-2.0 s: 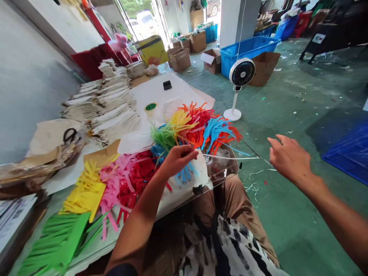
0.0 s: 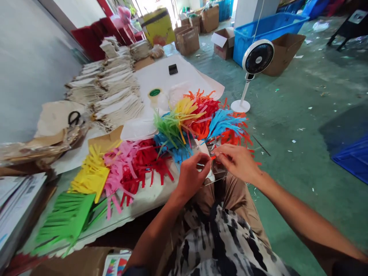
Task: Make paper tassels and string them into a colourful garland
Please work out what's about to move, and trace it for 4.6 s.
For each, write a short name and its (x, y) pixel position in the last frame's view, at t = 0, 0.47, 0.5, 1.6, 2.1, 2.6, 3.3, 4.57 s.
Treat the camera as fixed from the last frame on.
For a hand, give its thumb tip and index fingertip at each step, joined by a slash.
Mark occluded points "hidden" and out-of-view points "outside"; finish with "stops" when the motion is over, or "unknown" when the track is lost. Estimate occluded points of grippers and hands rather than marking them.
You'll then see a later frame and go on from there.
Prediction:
orange paper tassel: (232, 136) (228, 141) (227, 141) (209, 157) (211, 157) (213, 159) (217, 162) (223, 173)
thin white threading stick with string: (210, 156) (209, 149) (209, 149) (205, 147) hidden hidden hidden hidden
left hand: (211, 162)/(210, 163) (215, 149)/(210, 147) (215, 149)/(211, 148) (204, 149)/(200, 150) (206, 148)/(204, 149) (208, 149)/(207, 149) (212, 152)/(211, 150) (231, 163)/(228, 151)
right hand: (218, 152)/(215, 156) (218, 149)/(214, 153) (218, 150)/(214, 154) (214, 151)/(207, 149) (215, 152)/(208, 149) (216, 153)/(210, 148) (218, 153)/(212, 152) (226, 140)/(223, 142)

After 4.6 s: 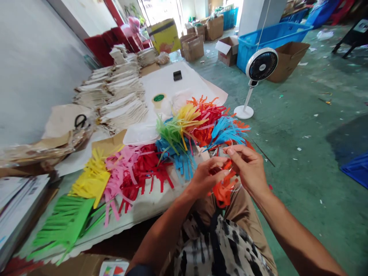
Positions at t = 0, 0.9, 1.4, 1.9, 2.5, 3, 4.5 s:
orange paper tassel: (224, 186) hidden hidden hidden (207, 185) (211, 181) (220, 183)
light blue paper tassel: (226, 131) hidden hidden (201, 157) (196, 159) (201, 158) (208, 157)
left hand: (233, 175)/(231, 161) (204, 154)/(201, 151) unknown

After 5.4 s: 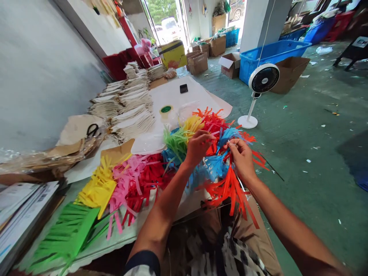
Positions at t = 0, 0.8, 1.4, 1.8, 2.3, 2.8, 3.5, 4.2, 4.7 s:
orange paper tassel: (230, 189) (228, 190) (226, 192) (226, 192) (227, 194) (227, 193) (227, 196) (227, 194) (227, 191)
dark red paper tassel: (210, 142) (206, 152) (204, 169) (204, 170) (204, 171) (203, 170) (205, 170) (205, 171) (206, 179)
left hand: (212, 140)/(215, 140) (212, 138)/(209, 138) (218, 145)/(212, 146) (218, 144)/(212, 147) (220, 147)/(216, 149) (214, 145)/(213, 148) (214, 144)/(213, 150) (217, 147)/(214, 148) (217, 141)/(214, 144)
right hand: (229, 143)/(228, 146) (228, 142)/(227, 145) (221, 147)/(219, 148) (224, 146)/(222, 148) (221, 148)/(219, 150) (222, 147)/(220, 149) (222, 152)/(221, 155) (222, 151)/(221, 155) (218, 147)/(217, 145)

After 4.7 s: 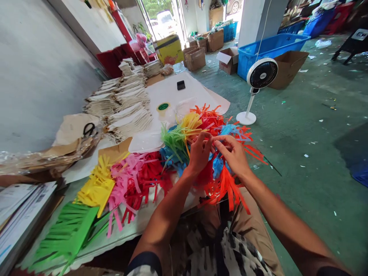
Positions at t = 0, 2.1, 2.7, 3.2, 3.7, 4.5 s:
dark red paper tassel: (204, 176) hidden hidden hidden hidden (201, 183)
pink paper tassel: hidden (193, 131) (192, 134) (189, 155) (200, 156) (200, 161)
left hand: (214, 137)/(212, 141) (181, 125)/(184, 123) (181, 120)/(187, 118) (193, 125)/(190, 121) (210, 144)/(210, 144) (206, 145)/(206, 148)

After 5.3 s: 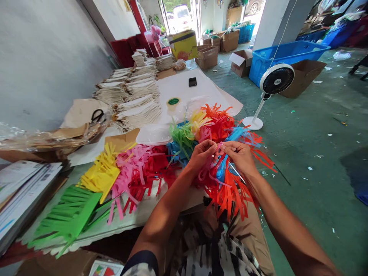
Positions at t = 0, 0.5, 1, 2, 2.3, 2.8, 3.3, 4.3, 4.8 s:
left hand: (219, 145)/(216, 149) (221, 150)/(217, 149) (221, 150)/(217, 150) (219, 145)/(214, 145) (219, 144)/(218, 147) (220, 145)/(220, 144) (194, 146)/(197, 146) (191, 132)/(193, 131) (204, 144)/(211, 142)
right hand: (220, 145)/(218, 148) (221, 145)/(221, 149) (221, 146)/(220, 149) (219, 146)/(221, 156) (219, 147)/(220, 155) (222, 147)/(222, 149) (231, 142)/(231, 144) (228, 143)/(228, 146) (231, 141)/(231, 144)

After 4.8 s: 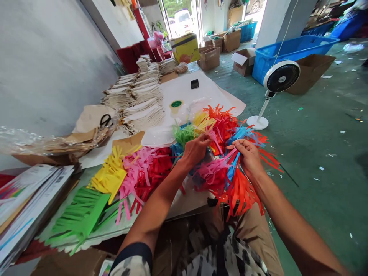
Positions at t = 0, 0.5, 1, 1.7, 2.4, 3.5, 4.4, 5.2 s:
light blue paper tassel: (232, 169) (232, 168) (233, 169) (232, 168) (231, 174) (230, 176) (231, 176) (233, 172)
pink paper tassel: (216, 168) (215, 168) (214, 170) (216, 171) (213, 175) (212, 176) (213, 174) (219, 170)
yellow paper tassel: (203, 123) (205, 122) (203, 124) (208, 136) (218, 149) (219, 149) (222, 151) (223, 150)
left hand: (207, 145)/(214, 143) (210, 145)/(214, 146) (199, 118)/(198, 121) (229, 146)/(229, 146) (227, 150)/(224, 147) (223, 141)/(220, 145) (228, 143)/(226, 143) (226, 140)/(225, 141)
right hand: (234, 141)/(234, 144) (234, 141)/(234, 145) (235, 142)/(234, 145) (234, 141)/(232, 143) (229, 145)/(226, 144) (226, 145)/(223, 150) (229, 146)/(228, 153) (231, 146)/(229, 145)

